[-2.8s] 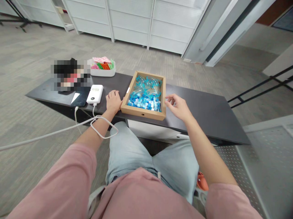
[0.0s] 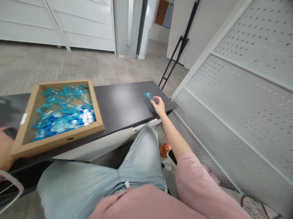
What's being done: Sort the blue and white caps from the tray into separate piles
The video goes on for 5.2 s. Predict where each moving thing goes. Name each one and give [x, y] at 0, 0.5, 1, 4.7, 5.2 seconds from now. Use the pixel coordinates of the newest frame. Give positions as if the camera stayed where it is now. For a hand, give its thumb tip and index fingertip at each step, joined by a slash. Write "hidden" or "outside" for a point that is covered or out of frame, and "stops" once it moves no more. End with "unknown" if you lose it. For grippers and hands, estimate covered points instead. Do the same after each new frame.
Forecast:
straight clear blue track piece: [151, 98] [166, 99] stops
right hand: [150, 101]/[152, 98] [166, 101]/[168, 99] [167, 98]/[170, 96] [139, 86]/[144, 82] [76, 117]/[70, 113]

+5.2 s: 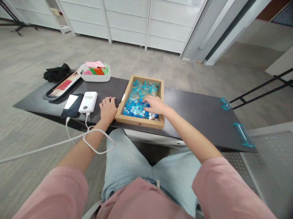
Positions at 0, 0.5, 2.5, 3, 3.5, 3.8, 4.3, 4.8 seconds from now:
right hand: [144, 108]/[142, 103] [144, 97]/[142, 99] [230, 138]/[229, 131] [232, 139]/[231, 132] [232, 139]/[241, 134] [213, 124]/[218, 118] [136, 111]/[136, 107] [169, 95]/[164, 97]

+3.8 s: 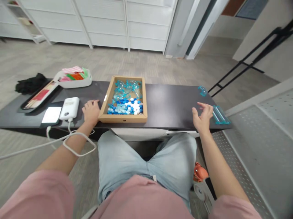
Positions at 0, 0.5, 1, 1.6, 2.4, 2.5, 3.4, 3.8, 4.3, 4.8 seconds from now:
short clear blue track piece: hidden hidden [143, 91] [175, 103] [173, 89] stops
curved clear blue track piece: hidden hidden hidden hidden hidden hidden hidden hidden [124, 91] [124, 85]
right hand: [193, 109]/[196, 104] [121, 110]/[122, 106] [145, 89]/[144, 91] [173, 106]/[174, 103] [171, 90]/[176, 85] [171, 90]/[176, 86] [126, 100]/[123, 95] [122, 98]/[123, 97] [122, 92]/[125, 93] [126, 88]/[130, 91]

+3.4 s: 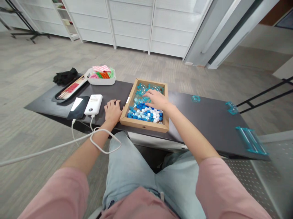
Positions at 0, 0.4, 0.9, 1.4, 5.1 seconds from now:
curved clear blue track piece: hidden hidden [145, 96] [147, 90] [224, 106]
right hand: [146, 104]/[143, 99] [141, 101]/[142, 101] [144, 96]/[146, 97] [148, 93]/[152, 97] [221, 111]/[221, 109]

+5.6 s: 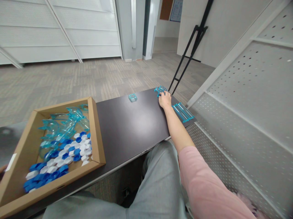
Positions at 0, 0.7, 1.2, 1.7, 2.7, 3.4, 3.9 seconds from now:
long wavy clear blue track piece: hidden hidden [61, 127] [85, 114] [142, 124] [140, 127] [140, 127]
right hand: [160, 97]/[159, 94] [107, 119]/[105, 116] [71, 132]/[63, 128] [68, 102]/[84, 103] [142, 123]/[141, 118] [74, 129]/[74, 124] [74, 127]/[80, 121]

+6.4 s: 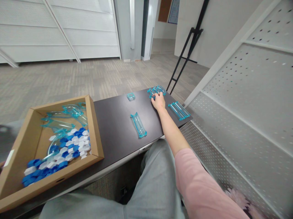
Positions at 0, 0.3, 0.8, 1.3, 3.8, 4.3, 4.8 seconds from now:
curved clear blue track piece: hidden hidden hidden [70, 117] [146, 95] stops
right hand: [152, 98]/[152, 97] [152, 98]/[152, 96] [108, 108]/[107, 103] [72, 120]/[66, 118] [145, 99]/[147, 96] [146, 99]/[147, 95] [148, 95]/[146, 94]

